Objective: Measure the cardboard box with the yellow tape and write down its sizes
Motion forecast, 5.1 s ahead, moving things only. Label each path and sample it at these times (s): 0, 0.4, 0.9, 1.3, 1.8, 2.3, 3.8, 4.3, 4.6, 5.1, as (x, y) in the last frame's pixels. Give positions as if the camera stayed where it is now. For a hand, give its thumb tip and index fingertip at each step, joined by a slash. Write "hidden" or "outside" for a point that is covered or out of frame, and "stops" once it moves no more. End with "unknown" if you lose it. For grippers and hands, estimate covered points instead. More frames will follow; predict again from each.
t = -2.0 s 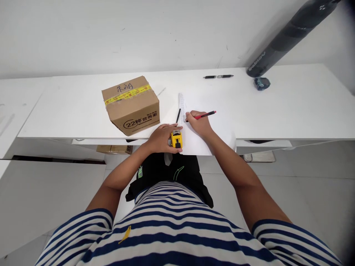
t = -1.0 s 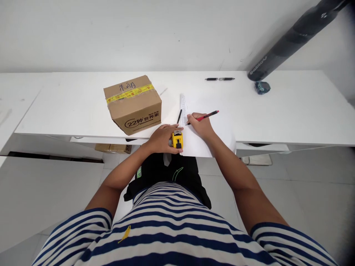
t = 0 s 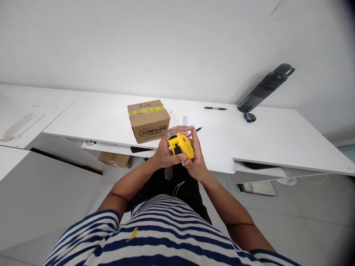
cardboard box with yellow tape: (149, 121) (149, 121) (149, 121) (151, 123) (156, 132) stops
yellow tape measure: (181, 146) (185, 142) (177, 134) (191, 128) (186, 120) (214, 107) (191, 123) (173, 134) (170, 136) (155, 135)
left hand: (186, 159)/(188, 135) (180, 142)/(190, 129) (170, 134)/(174, 126) (148, 133)/(143, 113) (164, 110)/(167, 126) (126, 108)/(119, 114) (176, 133)/(175, 123) (166, 107)/(157, 113) (167, 97)/(160, 102) (165, 110)/(162, 109)
right hand: (185, 163)/(191, 127) (185, 156)/(194, 130) (189, 130)/(174, 130) (213, 115)/(182, 131) (176, 133)/(186, 122) (206, 115)/(210, 108) (182, 131)/(196, 116) (164, 139)/(178, 134) (158, 140)/(171, 142) (140, 137)/(159, 145)

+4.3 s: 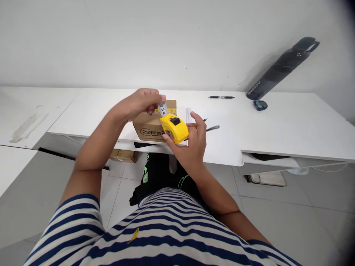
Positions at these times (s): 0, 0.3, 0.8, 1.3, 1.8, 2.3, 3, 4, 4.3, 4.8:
cardboard box with yellow tape: (152, 124) (152, 124) (152, 124) (152, 124) (139, 113) (148, 113) stops
yellow tape measure: (175, 129) (172, 130) (156, 130) (186, 115) (202, 102) (163, 97) (184, 99) (200, 132) (184, 146) (184, 151)
left hand: (166, 100)/(156, 108) (167, 89)/(160, 94) (166, 103)/(162, 102) (174, 95)/(176, 106) (106, 107)/(132, 101) (136, 88)/(141, 105) (127, 93)/(121, 100) (188, 162)/(182, 129) (192, 149)/(185, 139) (190, 159)/(191, 151)
right hand: (165, 135)/(180, 128) (159, 136)/(173, 137) (140, 134)/(161, 141) (183, 122)/(188, 121) (206, 106)/(195, 109) (166, 107)/(166, 97) (188, 102)/(184, 98) (206, 142)/(199, 137) (209, 133)/(191, 139) (199, 117)/(196, 122)

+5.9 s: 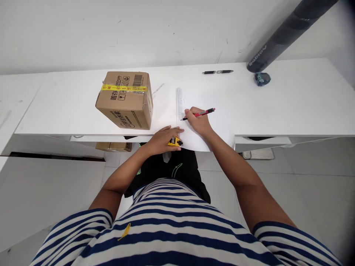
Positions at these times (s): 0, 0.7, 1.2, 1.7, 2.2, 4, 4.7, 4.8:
yellow tape measure: (175, 142) (175, 141) (175, 142) (175, 141) (171, 142) (164, 81) (134, 113) (129, 117)
red and black pen: (200, 114) (200, 115) (201, 115) (202, 114) (186, 112) (180, 113) stops
left hand: (180, 150)/(181, 141) (181, 150)/(182, 141) (181, 150)/(183, 140) (181, 150)/(183, 139) (179, 154)/(177, 141) (110, 91)/(106, 104) (126, 77)/(117, 86) (128, 77)/(120, 88)
right hand: (183, 110)/(193, 120) (183, 111)/(192, 121) (184, 111)/(193, 120) (186, 111)/(194, 120) (188, 110)/(190, 101) (165, 94)/(170, 81) (114, 130)/(136, 125) (111, 131)/(131, 121)

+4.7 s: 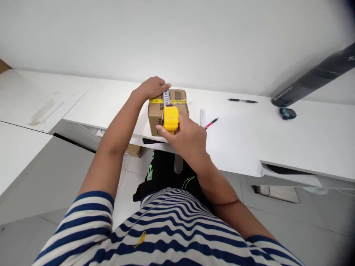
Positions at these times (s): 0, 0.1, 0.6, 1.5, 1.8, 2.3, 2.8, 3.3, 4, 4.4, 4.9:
yellow tape measure: (171, 118) (166, 120) (201, 109) (186, 118) (202, 107) (206, 100) (239, 129) (191, 148) (201, 146) stops
red and black pen: (210, 124) (210, 124) (210, 124) (210, 124) (210, 124) (210, 124) (210, 124) (210, 124) (233, 120) (225, 121) (224, 121)
left hand: (170, 89)/(161, 95) (171, 90)/(162, 97) (178, 103)/(174, 92) (172, 109)/(172, 108) (163, 95)/(153, 100) (160, 100)/(155, 102) (199, 156)/(191, 125) (206, 161)/(193, 138) (206, 160)/(202, 136) stops
right hand: (157, 127)/(173, 127) (154, 127)/(169, 123) (187, 118)/(197, 111) (188, 124)/(182, 107) (195, 118)/(198, 100) (201, 111)/(199, 100) (223, 136)/(238, 121) (225, 125)/(219, 115) (222, 110)/(211, 120) (208, 118)/(207, 126) (208, 119)/(207, 126)

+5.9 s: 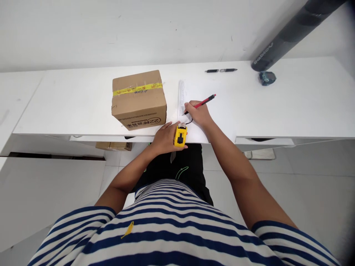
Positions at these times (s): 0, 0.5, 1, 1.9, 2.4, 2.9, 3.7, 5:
cardboard box with yellow tape: (139, 100) (139, 100) (139, 100) (139, 100) (139, 100) (139, 100) (139, 100) (131, 106)
yellow tape measure: (180, 136) (180, 136) (181, 137) (154, 148) (149, 138) (177, 79) (174, 83) (186, 107)
red and black pen: (201, 103) (202, 104) (202, 104) (180, 115) stops
left hand: (186, 149)/(182, 124) (186, 149)/(182, 124) (186, 149)/(182, 124) (178, 197)/(181, 131) (134, 143)/(134, 142) (102, 96)/(95, 92) (106, 80)/(102, 90) (122, 127)/(110, 91)
right hand: (184, 104)/(187, 113) (184, 103)/(186, 112) (187, 104)/(189, 113) (175, 160)/(202, 117) (152, 138)/(144, 127) (183, 71)/(178, 75) (160, 101)/(180, 67) (183, 113)/(204, 90)

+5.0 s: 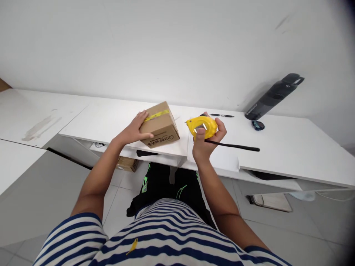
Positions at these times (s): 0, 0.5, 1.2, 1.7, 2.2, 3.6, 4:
yellow tape measure: (202, 127) (188, 111) (182, 98) (182, 106) (196, 151) (188, 151) (189, 151)
red and black pen: (198, 131) (198, 131) (198, 131) (198, 131) (198, 131) (210, 135) (210, 135)
left hand: (152, 136)/(148, 114) (135, 125)/(137, 126) (143, 118)/(138, 125) (149, 119)/(144, 128) (195, 167)/(199, 148) (195, 162)/(193, 148) (195, 162)/(193, 149)
right hand: (201, 129)/(213, 120) (189, 112)/(188, 109) (183, 106)/(182, 97) (180, 115)/(182, 105) (196, 154)/(196, 144) (196, 132)/(202, 142) (197, 134)/(201, 142)

